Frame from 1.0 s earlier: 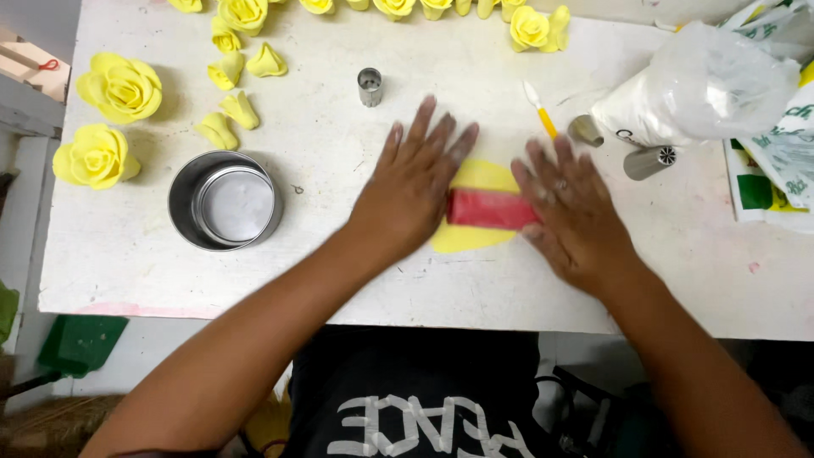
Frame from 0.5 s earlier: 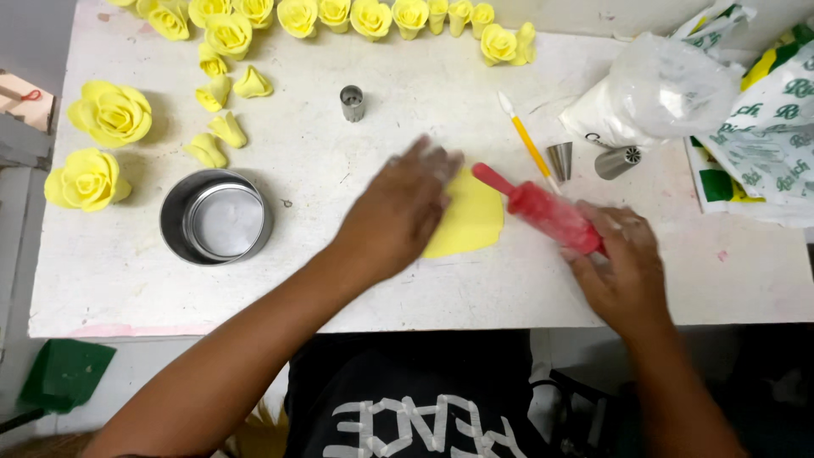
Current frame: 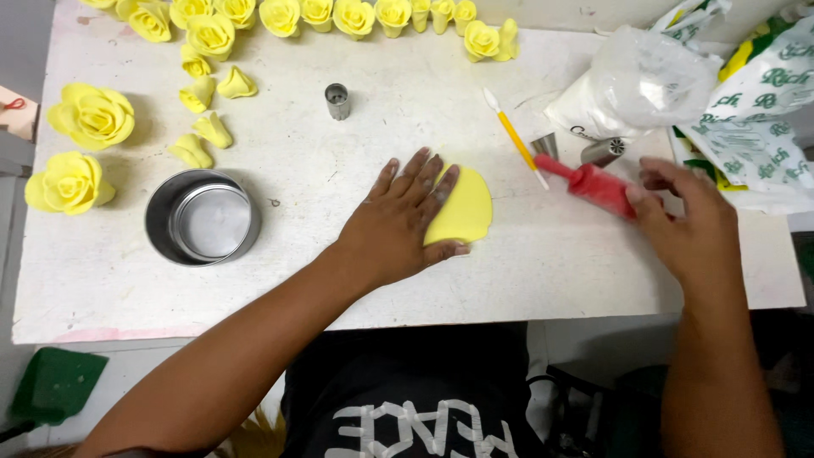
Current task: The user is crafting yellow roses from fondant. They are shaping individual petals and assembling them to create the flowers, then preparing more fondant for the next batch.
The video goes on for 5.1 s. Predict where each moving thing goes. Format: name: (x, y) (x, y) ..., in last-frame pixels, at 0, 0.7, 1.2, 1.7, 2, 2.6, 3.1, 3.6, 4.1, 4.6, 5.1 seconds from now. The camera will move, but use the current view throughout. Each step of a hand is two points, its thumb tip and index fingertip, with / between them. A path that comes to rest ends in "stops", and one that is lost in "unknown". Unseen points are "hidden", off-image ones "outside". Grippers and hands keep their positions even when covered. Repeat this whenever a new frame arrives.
large metal star piping tip: (603, 153) (614, 161) (446, 184) (428, 184) (427, 189) (502, 142) (476, 196) (464, 198) (534, 196) (434, 220) (427, 220)
left hand: (466, 248)/(454, 169) (437, 241)/(418, 171) (424, 238)/(403, 170) (423, 233)/(401, 166) (421, 236)/(412, 176) (420, 235)/(410, 176) (423, 242)/(408, 173) (430, 246)/(416, 177) (428, 246)/(414, 176) (431, 257)/(408, 175) (424, 254)/(412, 180)
right hand: (631, 194)/(640, 164) (620, 171)/(624, 142) (462, 197)/(454, 176) (435, 194)/(430, 172) (432, 195)/(428, 172) (506, 156)/(522, 135) (485, 210)/(481, 185) (467, 210)/(463, 185) (542, 203)/(549, 170) (442, 236)/(436, 209) (430, 234)/(430, 205)

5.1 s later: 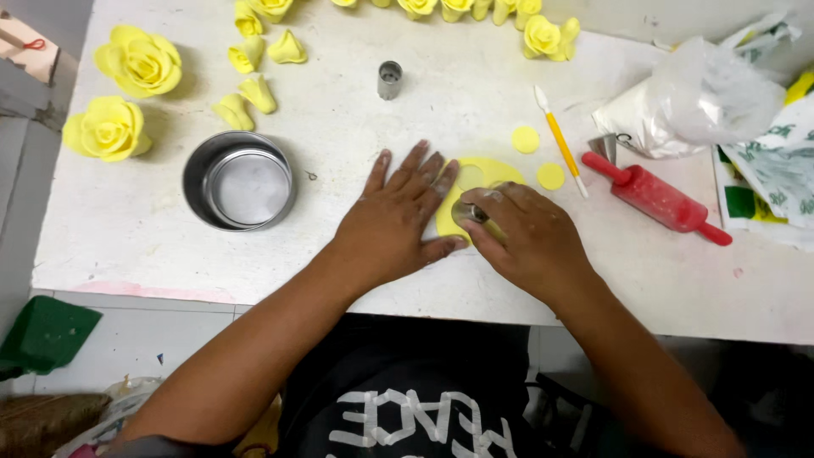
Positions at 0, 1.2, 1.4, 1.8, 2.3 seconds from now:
yellow fondant sheet: (476, 193) (522, 217) (519, 216) (538, 239) (560, 266)
large metal star piping tip: (469, 214) (628, 223) stops
left hand: (461, 247)/(456, 170) (505, 229)/(509, 214) (553, 236)/(559, 184) (569, 252)/(604, 210) (579, 285)/(572, 266)
right hand: (470, 228)/(472, 199) (540, 226)/(534, 169) (556, 183)/(511, 156) (568, 188)/(529, 184) (600, 206)/(588, 207)

